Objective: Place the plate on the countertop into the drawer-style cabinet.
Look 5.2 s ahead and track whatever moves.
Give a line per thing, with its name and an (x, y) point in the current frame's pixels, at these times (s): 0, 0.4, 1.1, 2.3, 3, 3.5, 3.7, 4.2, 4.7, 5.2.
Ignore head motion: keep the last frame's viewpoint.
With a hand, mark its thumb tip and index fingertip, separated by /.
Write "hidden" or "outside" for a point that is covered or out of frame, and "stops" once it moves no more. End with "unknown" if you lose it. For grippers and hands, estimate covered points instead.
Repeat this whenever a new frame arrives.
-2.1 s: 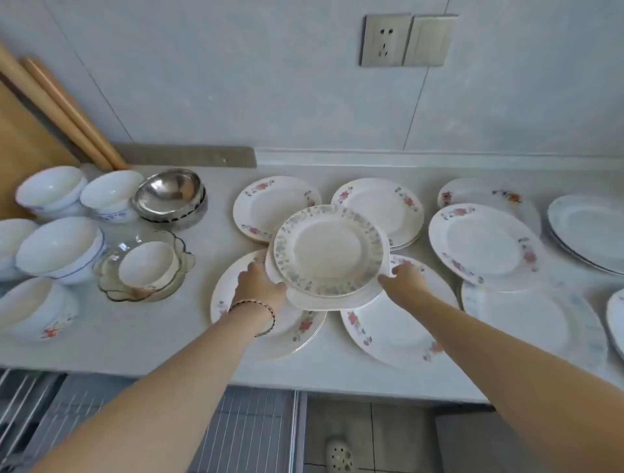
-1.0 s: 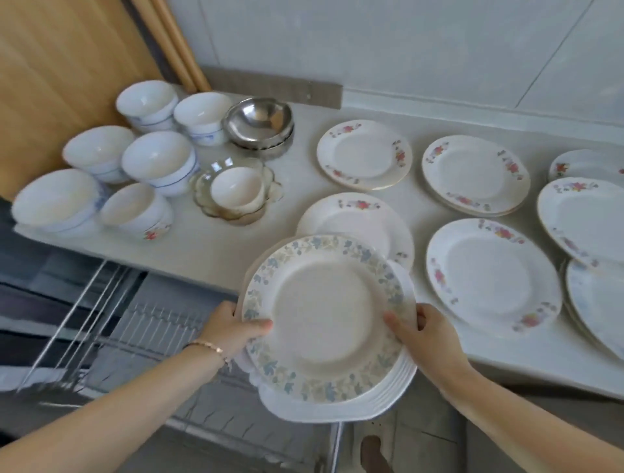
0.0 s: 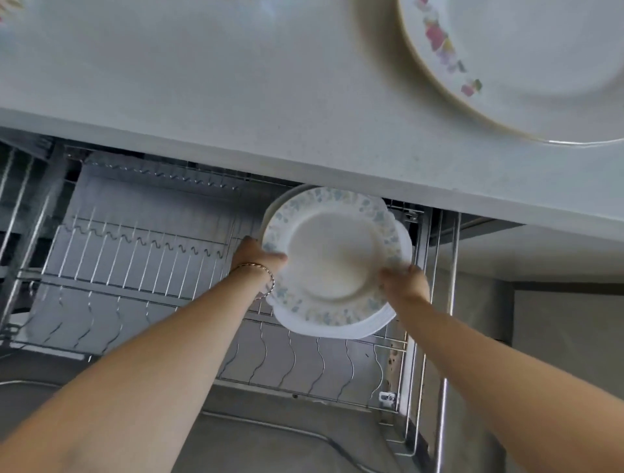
stack of plates with pale leaf-patterned rim on top: (333, 258) (341, 258) (353, 263) (353, 263) (353, 263) hidden hidden hidden hidden hidden
white plate with pink flowers: (536, 49) (536, 49) (536, 49) (501, 151) (323, 324) (347, 257) (350, 259) (350, 259) (378, 265) (378, 265)
left hand: (282, 258)/(267, 251) (294, 260)/(268, 229) (321, 273)/(327, 271) (341, 165)/(328, 146) (251, 305)/(242, 303) (287, 251)/(269, 245) (291, 256)/(274, 242) (297, 282)/(283, 258) (599, 187)/(575, 190) outside
right hand: (385, 276)/(390, 273) (387, 285)/(406, 266) (412, 304)/(397, 284) outside (379, 324)/(394, 302) (398, 270)/(418, 242) (399, 275)/(421, 242) (393, 286)/(385, 258) outside outside

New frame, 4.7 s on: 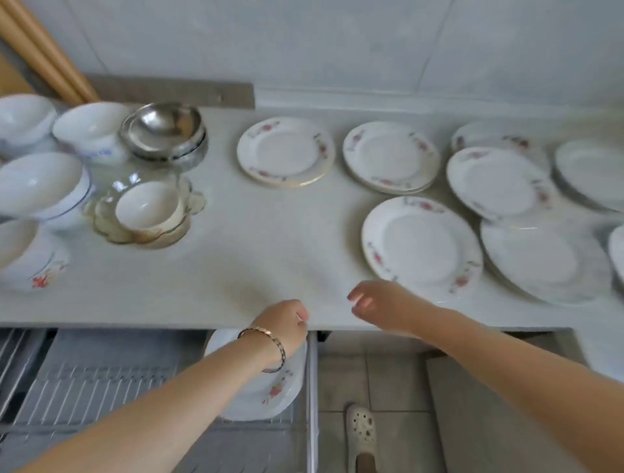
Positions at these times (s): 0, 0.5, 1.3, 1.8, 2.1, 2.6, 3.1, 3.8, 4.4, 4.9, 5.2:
white plate with pink flowers: (421, 249) (420, 250) (295, 346) (196, 429) (246, 375) (255, 362) (254, 362) (268, 372) stops
white plate with pink flowers: (502, 187) (502, 187) (502, 187) (502, 187) (502, 187) (502, 187) (502, 187) (502, 187) (493, 193) (474, 175) (339, 272)
left hand: (298, 317)/(306, 315) (375, 261)/(359, 262) (214, 351)/(224, 353) (128, 425)/(130, 419) (200, 373)/(196, 376) (220, 376)/(210, 354) (216, 392)/(206, 373) (349, 263)/(355, 262) (483, 210)/(463, 201) (447, 227)/(425, 192) (305, 345)/(275, 301)
right hand: (352, 307)/(345, 301) (465, 231)/(465, 224) (338, 310)/(339, 285) (241, 407)/(253, 387) (283, 368)/(293, 358) (287, 368)/(302, 343) (287, 374)/(304, 347) (463, 257)/(458, 254) (542, 222)/(534, 218) (539, 207)/(540, 189) (398, 314)/(403, 293)

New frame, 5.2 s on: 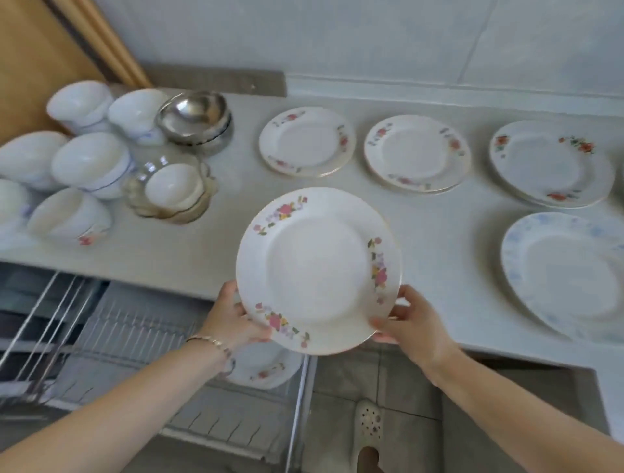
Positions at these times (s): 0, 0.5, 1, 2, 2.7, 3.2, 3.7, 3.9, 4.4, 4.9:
white plate with pink flowers: (319, 270) (185, 388) (245, 345) (228, 328) (228, 328) (228, 328) (228, 328) (228, 328) hidden hidden
white plate with pink flowers: (306, 141) (306, 141) (306, 141) (306, 141) (308, 150) (272, 225) (182, 397) (211, 389) (252, 344) (252, 342)
left hand: (274, 333)/(255, 289) (136, 439)/(149, 397) (207, 365)/(205, 348) (217, 248)/(225, 248) (280, 177)/(281, 164) (230, 257)/(217, 233) (123, 412)/(132, 384) (163, 395)/(169, 377) (213, 342)/(212, 328) (214, 352)/(217, 331)
right hand: (367, 321)/(375, 301) (218, 436)/(233, 408) (269, 388)/(282, 375) (278, 259)/(278, 255) (348, 139)/(348, 141) (318, 217)/(313, 203) (223, 419)/(242, 381) (252, 403)/(265, 381) (279, 368)/(293, 355) (273, 365)/(295, 341)

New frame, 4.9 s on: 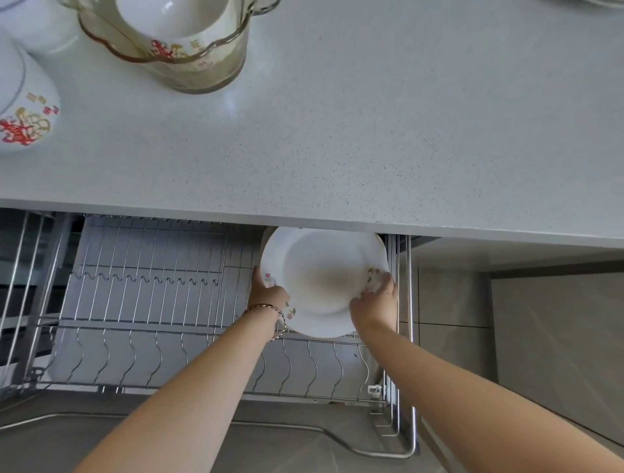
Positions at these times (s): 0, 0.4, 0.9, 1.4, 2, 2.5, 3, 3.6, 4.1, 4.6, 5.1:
white plate with pink flowers: (325, 278) (351, 275) (351, 275) (351, 275) (351, 275) (351, 275) (351, 275) hidden hidden hidden hidden
white plate with pink flowers: outside outside outside outside outside (337, 263) (285, 343) (325, 279) (328, 278) (327, 283) (327, 283)
left hand: (276, 297)/(269, 270) (311, 289)/(320, 293) (519, 21)/(558, 19) outside (511, 37)/(484, 7) (241, 345)/(219, 299) (206, 384)/(200, 353) (259, 294)/(253, 280) (295, 317)/(260, 295) (296, 336)/(300, 328) outside
right hand: (367, 304)/(385, 270) (387, 291)/(367, 274) outside/(617, 4) outside outside (436, 197)/(430, 200) (352, 313)/(354, 316) (375, 295)/(389, 271) (373, 305)/(388, 291) (381, 323)/(380, 317) outside

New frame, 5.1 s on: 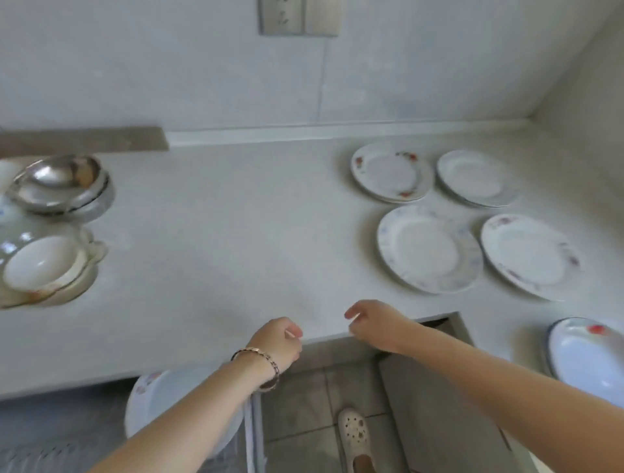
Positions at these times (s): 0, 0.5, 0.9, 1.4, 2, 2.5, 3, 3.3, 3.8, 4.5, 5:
white plate with blue floral rim: (429, 249) (424, 255) (414, 263) (251, 371) outside (190, 407) (189, 406) (189, 404) (178, 396) stops
black-rimmed plate with orange tulips: (590, 356) (590, 356) (590, 356) (590, 356) (590, 356) (590, 356) (590, 356) (590, 356) (590, 356) (590, 380) (533, 366)
left hand: (292, 342)/(303, 337) (406, 276)/(400, 276) (389, 281)/(381, 274) (191, 433)/(182, 411) outside (125, 423)/(126, 415) (141, 411)/(133, 415) (145, 428)/(139, 423) (227, 410)/(240, 407) (562, 382)/(544, 366) (511, 376)/(511, 361)
right hand: (350, 324)/(343, 317) (459, 234)/(461, 226) (451, 244)/(451, 243) (295, 329)/(301, 312) (182, 460)/(207, 441) (223, 405)/(240, 391) (202, 442)/(221, 429) (219, 437)/(228, 425) (302, 416)/(302, 402) outside (584, 360)/(574, 361)

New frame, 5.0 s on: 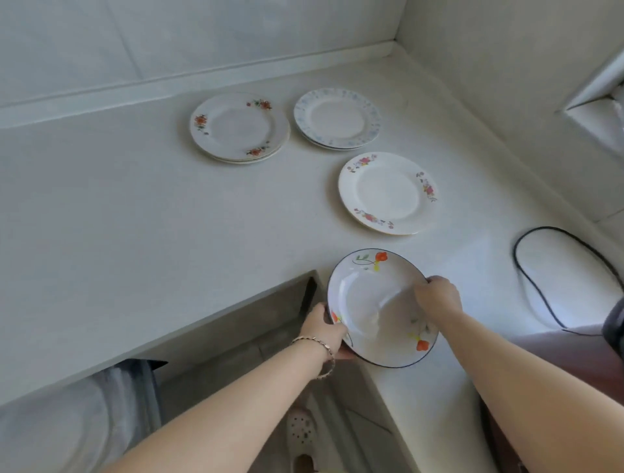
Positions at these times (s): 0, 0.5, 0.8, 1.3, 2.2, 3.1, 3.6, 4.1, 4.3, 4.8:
black-rimmed plate with orange tulips: (382, 307) outside outside outside (7, 453) stops
white plate with pink flowers: (388, 193) (388, 193) (388, 193) (388, 193) (388, 193) (388, 193) (389, 200) (321, 222) (250, 259) outside
left hand: (347, 328)/(344, 315) outside outside outside outside (264, 231)/(272, 228) (353, 213)/(354, 210) (268, 241)/(269, 233) (177, 297)/(182, 284) outside
right hand: (422, 290)/(417, 292) (133, 415)/(122, 394) outside outside/(51, 468) outside (341, 174)/(333, 173) (412, 178)/(420, 181) (350, 196)/(360, 196) (282, 226)/(297, 218) (47, 448)/(89, 417)

